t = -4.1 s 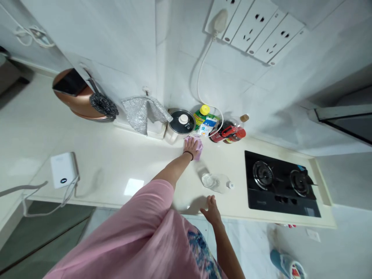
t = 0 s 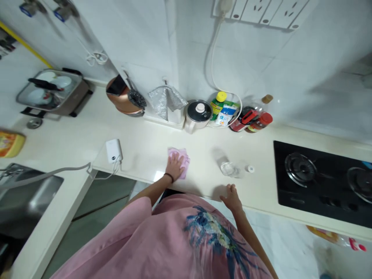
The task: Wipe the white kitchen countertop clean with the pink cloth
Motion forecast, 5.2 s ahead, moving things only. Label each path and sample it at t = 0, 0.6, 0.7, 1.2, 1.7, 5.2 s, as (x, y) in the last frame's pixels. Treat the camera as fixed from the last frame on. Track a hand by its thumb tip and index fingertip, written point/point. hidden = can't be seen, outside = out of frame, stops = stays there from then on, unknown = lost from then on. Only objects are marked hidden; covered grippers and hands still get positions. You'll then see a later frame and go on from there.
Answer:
pink cloth: (178, 162) (160, 169) (181, 173) (204, 167) (141, 157) (200, 174)
left hand: (183, 168)/(182, 157) (167, 173)/(163, 164) (187, 181)/(185, 170) (206, 175)/(207, 164) (147, 156)/(139, 151) (202, 185)/(204, 173)

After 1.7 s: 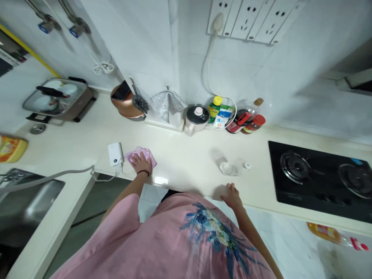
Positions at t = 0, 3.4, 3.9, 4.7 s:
pink cloth: (142, 159) (200, 174) (140, 158) (196, 174)
left hand: (148, 158)/(140, 153) (202, 185)/(204, 173) (156, 160)/(153, 156) (198, 186)/(201, 174)

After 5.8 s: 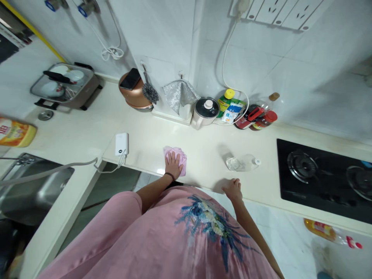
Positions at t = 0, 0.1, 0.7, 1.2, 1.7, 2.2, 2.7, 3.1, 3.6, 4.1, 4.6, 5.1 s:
pink cloth: (176, 160) (178, 164) (149, 149) (149, 151) (154, 151) (158, 150) (211, 168) (218, 141) (226, 154) (217, 182) (227, 161) (215, 160)
clear plastic bottle with white cap: (242, 163) (242, 163) (242, 163) (240, 160) (203, 157) (254, 170) (260, 174) stops
left hand: (182, 165)/(178, 155) (184, 169)/(181, 158) (159, 150)/(150, 144) (158, 151)/(149, 146) unknown
right hand: (223, 187)/(233, 179) (223, 188)/(232, 179) (230, 178)/(248, 176) (231, 161)/(245, 157) (208, 167)/(213, 156) (245, 172)/(262, 171) (239, 192)/(248, 192) (239, 193)/(250, 193) (238, 193)/(247, 190) (231, 189)/(238, 184) (216, 164)/(219, 157) (208, 168)/(207, 158)

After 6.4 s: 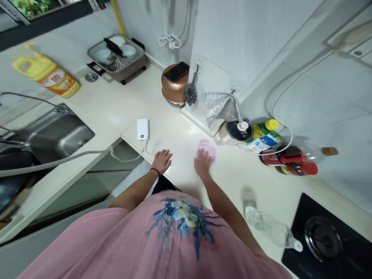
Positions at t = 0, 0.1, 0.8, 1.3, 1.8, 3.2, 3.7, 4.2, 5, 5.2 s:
pink cloth: (206, 152) (186, 157) (222, 195) (189, 168) (253, 189) (223, 172) (230, 192) (237, 216) (191, 172) (221, 175)
right hand: (196, 161)/(199, 153) (180, 166)/(180, 157) (214, 207)/(213, 193) (183, 179)/(180, 170) (243, 183)/(252, 178) (214, 178)/(218, 170) unknown

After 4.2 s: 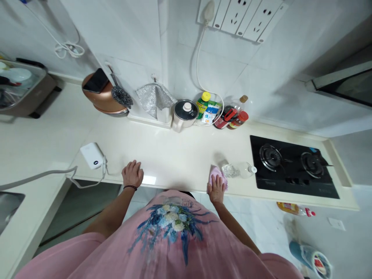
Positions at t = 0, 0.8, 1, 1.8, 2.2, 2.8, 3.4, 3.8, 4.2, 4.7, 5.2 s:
pink cloth: (218, 178) (166, 167) (192, 155) (183, 169) (183, 169) (183, 169) (183, 169) (188, 156) (189, 147) (190, 136) (220, 139)
clear plastic bottle with white cap: (238, 170) (238, 170) (238, 170) (238, 170) (238, 168) (218, 157) (240, 163) stops
right hand: (209, 184)/(211, 175) (165, 179)/(160, 170) (187, 164)/(186, 156) (209, 178)/(210, 176) (232, 169)/(245, 166) (220, 164)/(227, 156) (227, 166)/(233, 163) (185, 165)/(183, 158) unknown

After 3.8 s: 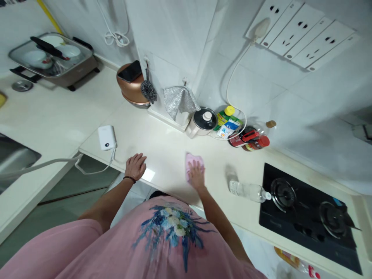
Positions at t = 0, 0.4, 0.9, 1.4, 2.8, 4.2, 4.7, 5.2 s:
pink cloth: (194, 165) (197, 156) (201, 144) (232, 157) (208, 180) (211, 175) (217, 170) (223, 164)

